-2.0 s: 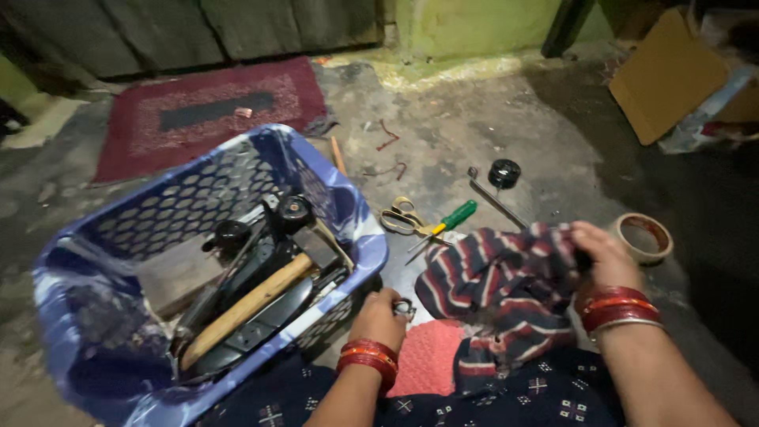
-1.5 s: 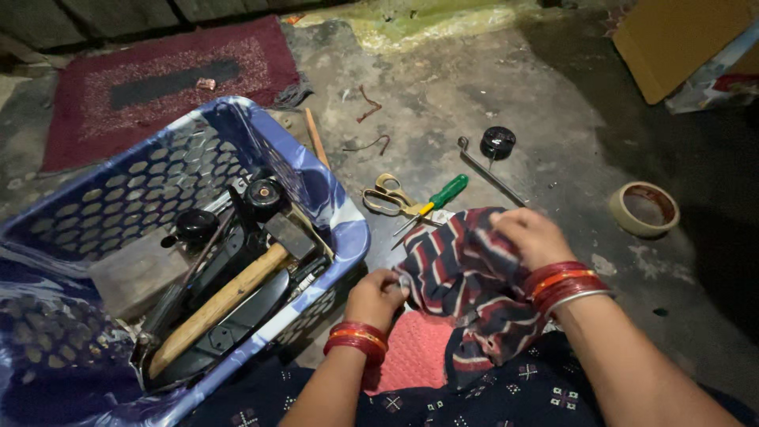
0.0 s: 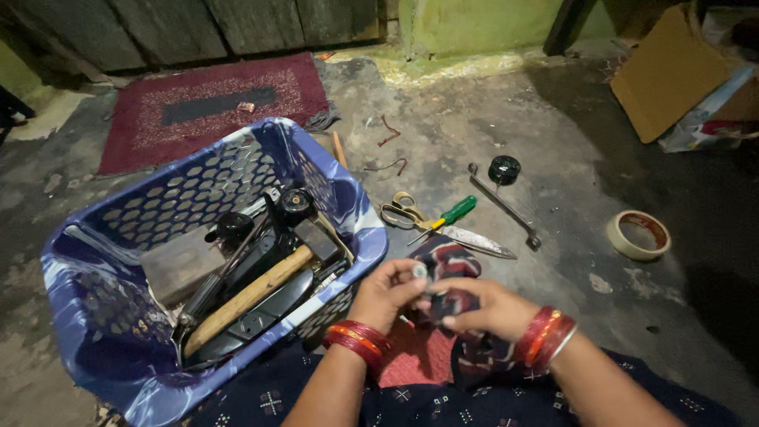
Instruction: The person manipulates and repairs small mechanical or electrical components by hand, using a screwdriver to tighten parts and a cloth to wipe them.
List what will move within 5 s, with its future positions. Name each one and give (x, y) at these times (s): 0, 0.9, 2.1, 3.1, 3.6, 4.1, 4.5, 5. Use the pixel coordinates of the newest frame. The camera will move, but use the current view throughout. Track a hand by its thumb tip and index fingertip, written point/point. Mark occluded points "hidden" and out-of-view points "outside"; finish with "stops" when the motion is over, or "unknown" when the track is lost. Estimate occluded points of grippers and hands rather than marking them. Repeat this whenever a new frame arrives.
striped navy, red and white cloth: (457, 297) (462, 319) (453, 316) (443, 255) (461, 320) (451, 330) (438, 324) (437, 312)
small metal ring clamp: (420, 275) (443, 290) (438, 280) (411, 284) (429, 289) (437, 289) (408, 277) (339, 249)
left hand: (422, 280)/(423, 268) (447, 296)/(439, 297) (427, 277)/(433, 288) (415, 285)/(420, 290) (421, 283)/(426, 287) (429, 278)/(434, 278) (399, 271)/(405, 265) (329, 249)/(332, 230)
right hand: (447, 324)/(426, 293) (452, 276)/(441, 277) (454, 286)/(452, 267) (418, 278)/(413, 264) (456, 260)/(448, 252) (439, 286)/(434, 278) (432, 289)/(427, 261) (452, 277)/(453, 260)

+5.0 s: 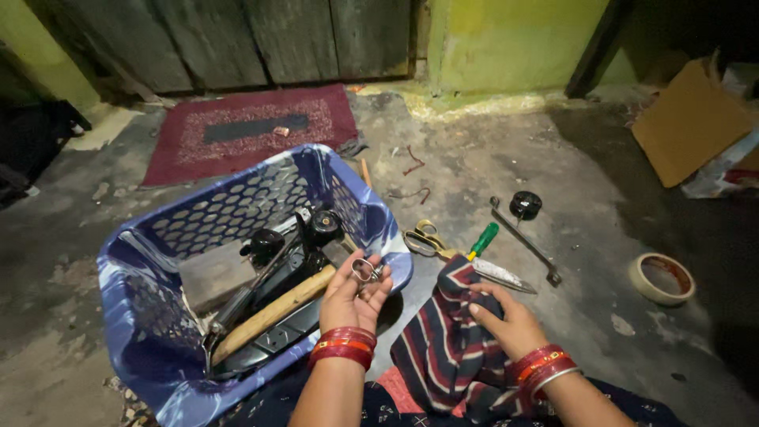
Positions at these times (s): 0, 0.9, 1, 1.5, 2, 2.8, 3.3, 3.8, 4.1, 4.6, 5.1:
striped navy, red and white cloth: (457, 342) (452, 340) (453, 341) (484, 326) (486, 329) (497, 327) (491, 337) (492, 328) (504, 348) (468, 320) (517, 304)
green-handled screwdriver: (478, 248) (478, 248) (478, 248) (478, 248) (479, 246) (481, 247) (481, 244) (486, 241) (517, 252) (451, 296) (429, 277)
left hand: (356, 270)/(359, 253) (290, 273)/(330, 265) (294, 271)/(333, 262) (365, 262)/(393, 258) (455, 301)/(448, 297) (460, 290)/(453, 288) (464, 289)/(462, 290) (465, 300)/(467, 301) (477, 329)/(474, 325) (457, 306)/(446, 287) (425, 277)/(414, 268)
right hand: (472, 307)/(474, 290) (480, 306)/(481, 291) (481, 304)/(481, 290) (499, 290)/(537, 257) (487, 289)/(513, 261) (524, 265)/(520, 259) (502, 271)/(500, 263) (514, 268)/(513, 256) (489, 291)/(488, 278) (461, 326)/(465, 293) (579, 256)/(589, 246)

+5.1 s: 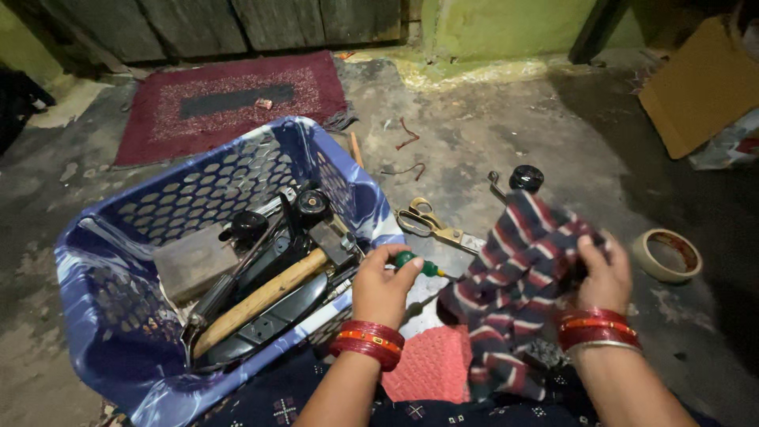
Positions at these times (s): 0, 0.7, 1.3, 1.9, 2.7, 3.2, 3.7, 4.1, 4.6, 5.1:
striped navy, red and white cloth: (517, 285) (493, 249) (492, 258) (485, 265) (483, 259) (480, 257) (477, 254) (477, 253) (484, 252) (485, 255)
green-handled screwdriver: (425, 268) (429, 264) (434, 271) (436, 279) (424, 263) (423, 259) (421, 259) (421, 259) (425, 254) (422, 261)
left hand: (419, 261)/(407, 250) (438, 266)/(432, 255) (426, 261)/(425, 237) (436, 272)/(436, 242) (403, 244)/(394, 236) (399, 244)/(395, 230) (408, 242)/(398, 229) (408, 246)/(398, 229) (398, 245)/(391, 227) (399, 253)/(395, 240)
right hand: (585, 234)/(595, 223) (446, 299)/(445, 256) (448, 296)/(443, 272) (442, 314)/(440, 294) (444, 289)/(453, 277) (440, 286)/(450, 273) (439, 285)/(449, 271) (437, 283)/(447, 271) (440, 281)/(449, 263) (440, 289)/(447, 271)

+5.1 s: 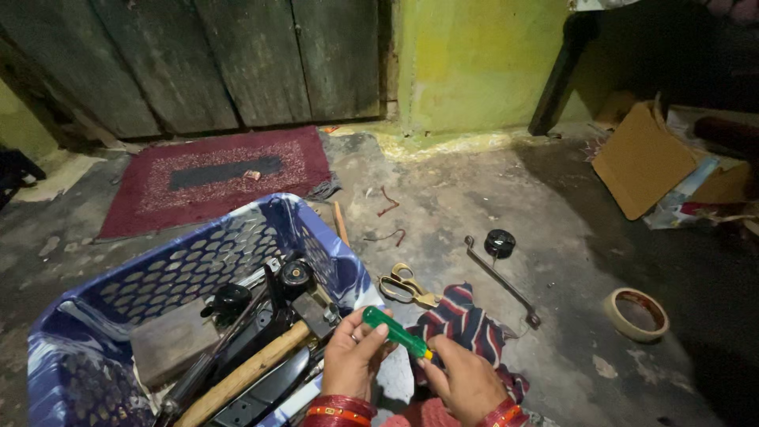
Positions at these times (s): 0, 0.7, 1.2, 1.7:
striped navy, red and white cloth: (465, 327) (466, 331) (453, 342) (446, 327)
green-handled screwdriver: (404, 337) (397, 332) (391, 331) (454, 361)
left hand: (382, 329)/(378, 315) (395, 327)/(396, 314) (393, 334)/(391, 312) (454, 391)/(460, 365)
right hand: (424, 365)/(430, 346) (421, 363)/(429, 346) (456, 334)/(461, 309) (475, 309)/(461, 301)

